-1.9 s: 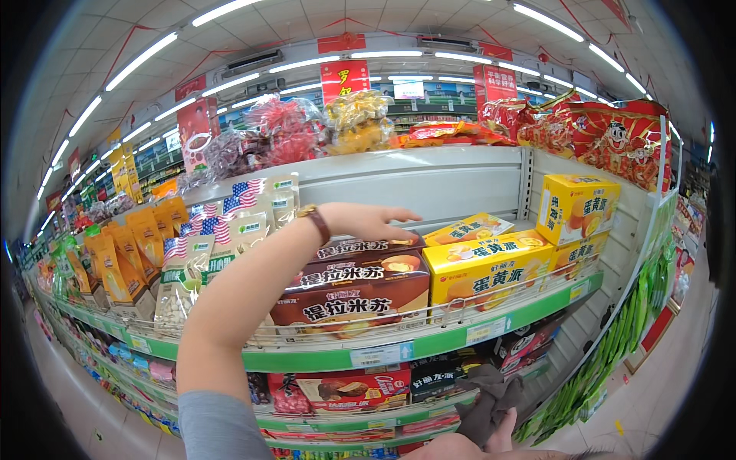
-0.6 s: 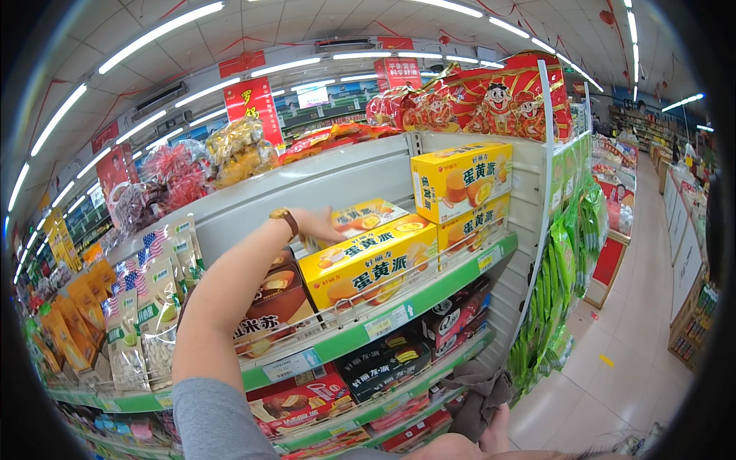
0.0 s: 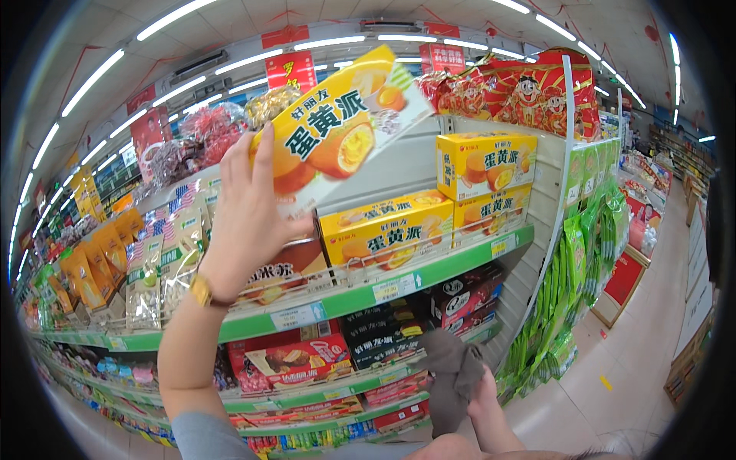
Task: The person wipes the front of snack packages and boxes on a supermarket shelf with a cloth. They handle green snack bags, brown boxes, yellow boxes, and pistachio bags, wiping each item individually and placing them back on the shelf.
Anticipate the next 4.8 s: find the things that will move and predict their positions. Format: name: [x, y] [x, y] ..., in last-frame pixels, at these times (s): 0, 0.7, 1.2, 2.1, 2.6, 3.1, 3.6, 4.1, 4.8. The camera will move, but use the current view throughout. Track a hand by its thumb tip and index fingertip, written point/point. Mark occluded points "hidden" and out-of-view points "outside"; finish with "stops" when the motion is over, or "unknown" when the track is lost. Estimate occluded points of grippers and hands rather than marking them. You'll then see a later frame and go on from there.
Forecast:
dark gray cloth: [452, 377] [435, 428] [471, 398] [463, 376] [446, 383] [413, 412] [485, 345] [447, 396] [430, 365]
yellow custard pie box: [339, 130] [438, 362] [412, 393] [423, 404] [429, 388] [449, 369] [440, 379] [424, 362] [467, 388]
left hand: [299, 213]/[271, 125] [423, 410]/[370, 376] [398, 421]/[356, 394] [408, 424]/[379, 388] [402, 404]/[379, 384] [385, 415]/[408, 401] [401, 408]/[419, 395] [397, 402]/[402, 390] [425, 419]/[423, 404]
right hand: [475, 359]/[450, 354] [454, 377]/[438, 368] [489, 372]/[485, 365] [455, 387]/[465, 367] [451, 414]/[453, 388] [411, 441]/[405, 422] [482, 364]/[501, 344] [456, 380]/[432, 379] [465, 384]/[442, 382]

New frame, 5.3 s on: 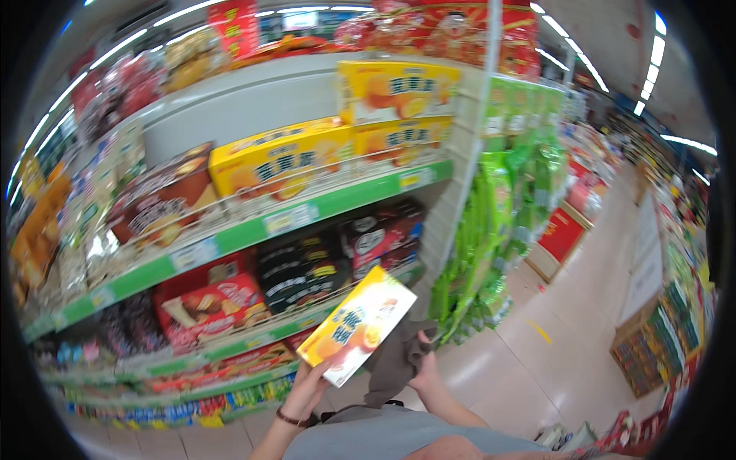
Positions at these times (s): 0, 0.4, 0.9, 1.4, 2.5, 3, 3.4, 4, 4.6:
dark gray cloth: [396, 359] [400, 353] [393, 354] [396, 354] [397, 361] [392, 354] [363, 381] [425, 300] [325, 372]
yellow custard pie box: [358, 325] [290, 282] stops
yellow custard pie box: [282, 163] [282, 163] [282, 163] [283, 161] [264, 138] [246, 105] [373, 324] [338, 340] [378, 334]
left hand: [327, 362]/[321, 343] [292, 316]/[297, 309] [306, 266]/[311, 254] [240, 184]/[229, 151] [243, 138]/[221, 131] [198, 168]/[183, 155] [352, 369]/[319, 338] [323, 382]/[292, 359] [344, 381]/[334, 357]
right hand: [422, 332]/[395, 332] [426, 334]/[401, 328] [420, 334]/[394, 330] [423, 340]/[397, 333] [423, 345]/[396, 340] [419, 338]/[393, 333] [384, 337]/[357, 338] [422, 311]/[416, 298] [343, 385]/[316, 355]

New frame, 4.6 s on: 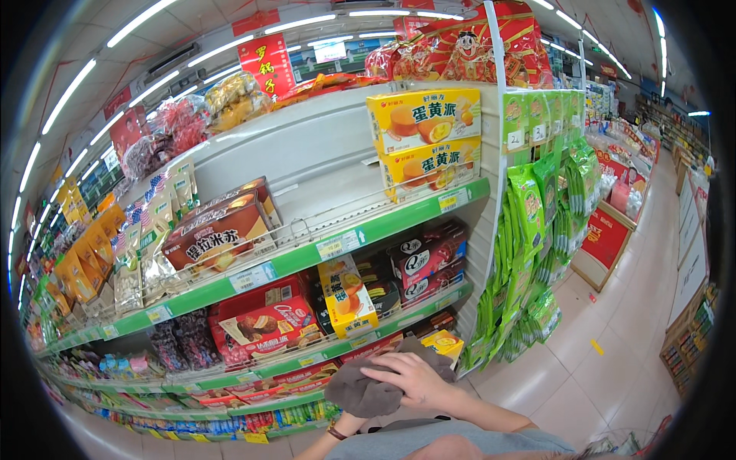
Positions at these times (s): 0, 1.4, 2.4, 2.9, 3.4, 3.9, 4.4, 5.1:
dark gray cloth: [374, 383] [442, 354] [435, 356] [445, 383] [453, 371] [453, 349] [393, 353] [440, 323]
yellow custard pie box: [428, 351] [347, 307] [336, 293] stops
yellow custard pie box: [425, 118] [425, 118] [425, 118] [426, 117] [380, 155] [404, 340] [406, 381] [399, 341]
left hand: [392, 395]/[385, 372] [326, 337]/[329, 325] [401, 223]/[389, 209] [403, 129]/[376, 117] [350, 205]/[309, 175] [391, 381]/[368, 346] [413, 394]/[403, 359] [394, 368]/[366, 345]
right hand: [390, 396]/[365, 367] [465, 346]/[464, 333] [455, 346]/[452, 333] [472, 367]/[467, 359] [474, 356]/[468, 344] [455, 345]/[455, 326] [425, 379]/[410, 357] [433, 365]/[435, 345]

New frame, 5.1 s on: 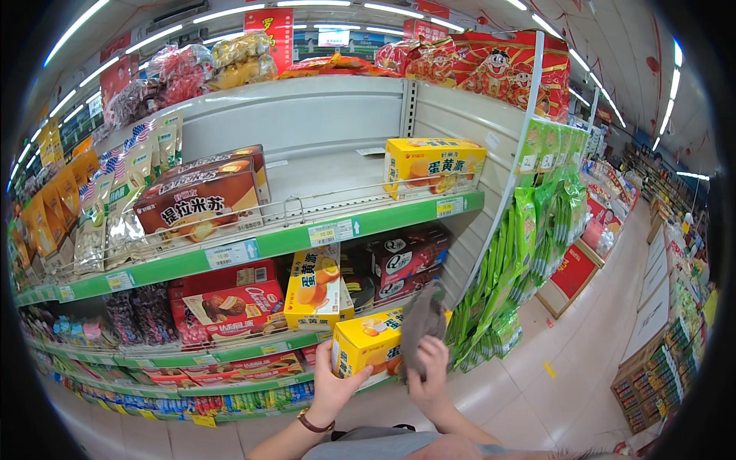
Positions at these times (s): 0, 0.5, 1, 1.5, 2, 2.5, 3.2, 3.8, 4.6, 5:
dark gray cloth: [422, 328] [449, 315] [388, 350] [404, 377] [380, 399] [404, 367] [391, 334] [420, 249] [368, 194] [315, 191]
yellow custard pie box: [379, 342] [389, 341] [417, 326] [403, 332] [402, 336] [369, 312] [320, 304] [276, 295] [266, 334] [270, 332]
left hand: [371, 368]/[342, 342] [375, 364]/[352, 336] [367, 361]/[353, 329] [355, 376]/[330, 334] [359, 382]/[345, 335] [336, 348]/[296, 316] [262, 339]/[243, 319] [203, 352]/[208, 329] [213, 376]/[201, 352] [212, 374]/[202, 347]
right hand: [409, 369]/[416, 349] [441, 351]/[445, 328] [383, 381]/[380, 364] [441, 351]/[431, 336] [398, 357]/[382, 348] [422, 334]/[416, 326] [400, 314]/[388, 304] [423, 252]/[428, 225] [350, 183]/[347, 184] [309, 194]/[293, 198]

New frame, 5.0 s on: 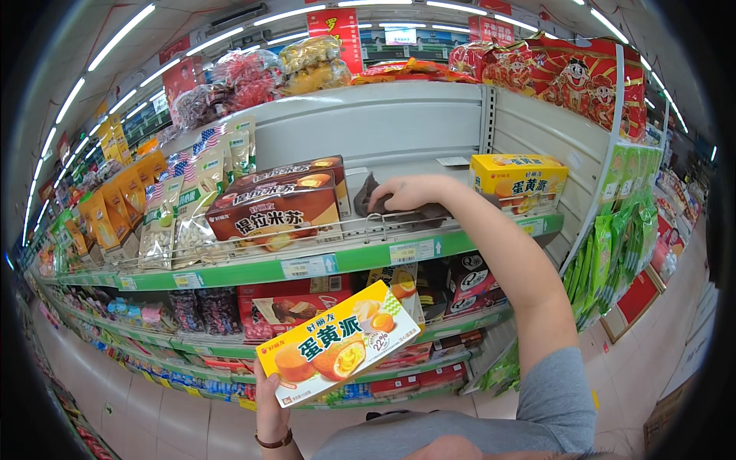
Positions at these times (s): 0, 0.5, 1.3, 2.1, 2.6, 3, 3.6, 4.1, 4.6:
dark gray cloth: [397, 205] [497, 186] [499, 163] [555, 351] [502, 379] [498, 376] [508, 380] [500, 358] [472, 406]
yellow custard pie box: [339, 343] [323, 289] [353, 199] [471, 170] [508, 181] [510, 185] stops
yellow custard pie box: [519, 183] [519, 183] [500, 161] [549, 275] [502, 332] [496, 320] [479, 336] [445, 346] [454, 357]
left hand: [275, 376]/[267, 349] [230, 340]/[224, 297] [317, 238]/[271, 178] [451, 172]/[435, 126] [479, 195]/[480, 150] [480, 191]/[478, 153] [455, 350]/[451, 309] [429, 349]/[430, 325] [426, 377]/[420, 336]
right hand: [390, 208]/[373, 210] [480, 152]/[483, 148] [509, 166]/[499, 133] [543, 329]/[582, 272] [495, 366]/[528, 332] [497, 357]/[527, 327] [525, 351]/[527, 332] [488, 379]/[504, 346] [475, 404]/[490, 390]

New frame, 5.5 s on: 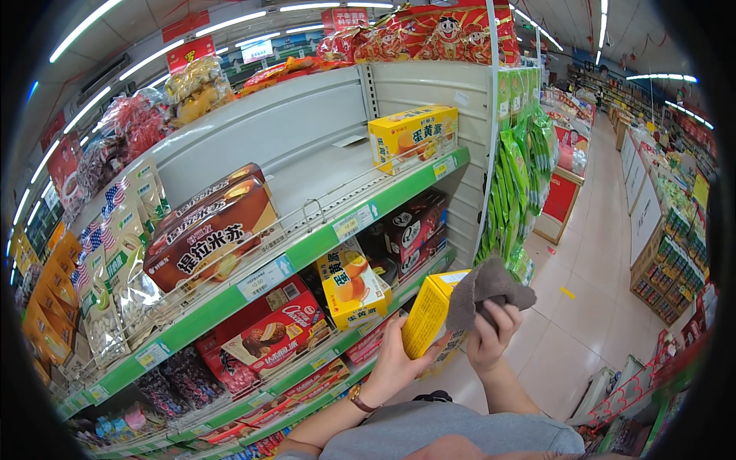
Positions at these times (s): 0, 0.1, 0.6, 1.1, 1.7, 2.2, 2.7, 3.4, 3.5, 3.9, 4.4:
dark gray cloth: [485, 293] [464, 311] [455, 326] [436, 362] [484, 251] [478, 272] [479, 271] [477, 271] [478, 272] [479, 273] [467, 276]
yellow custard pie box: [439, 320] [439, 311] [370, 289] [400, 293] [416, 283] [357, 114] [324, 144] [317, 145] [313, 147] [320, 172] [329, 173]
left hand: [436, 350]/[408, 318] [432, 344]/[402, 315] [381, 326]/[335, 305] [388, 324]/[338, 295] [430, 292]/[442, 241] [356, 138]/[327, 88] [329, 153]/[304, 116] [319, 145]/[287, 126] [317, 144]/[285, 125] [322, 168]/[298, 145] [326, 136]/[306, 129]
right hand: [468, 325]/[469, 316] [452, 340]/[451, 331] [459, 318]/[454, 305] [462, 322]/[448, 304] [468, 303]/[486, 256] [478, 268]/[480, 251] [477, 264]/[477, 250] [475, 267]/[473, 253] [475, 267]/[474, 253] [477, 268]/[475, 254] [466, 270]/[465, 258]

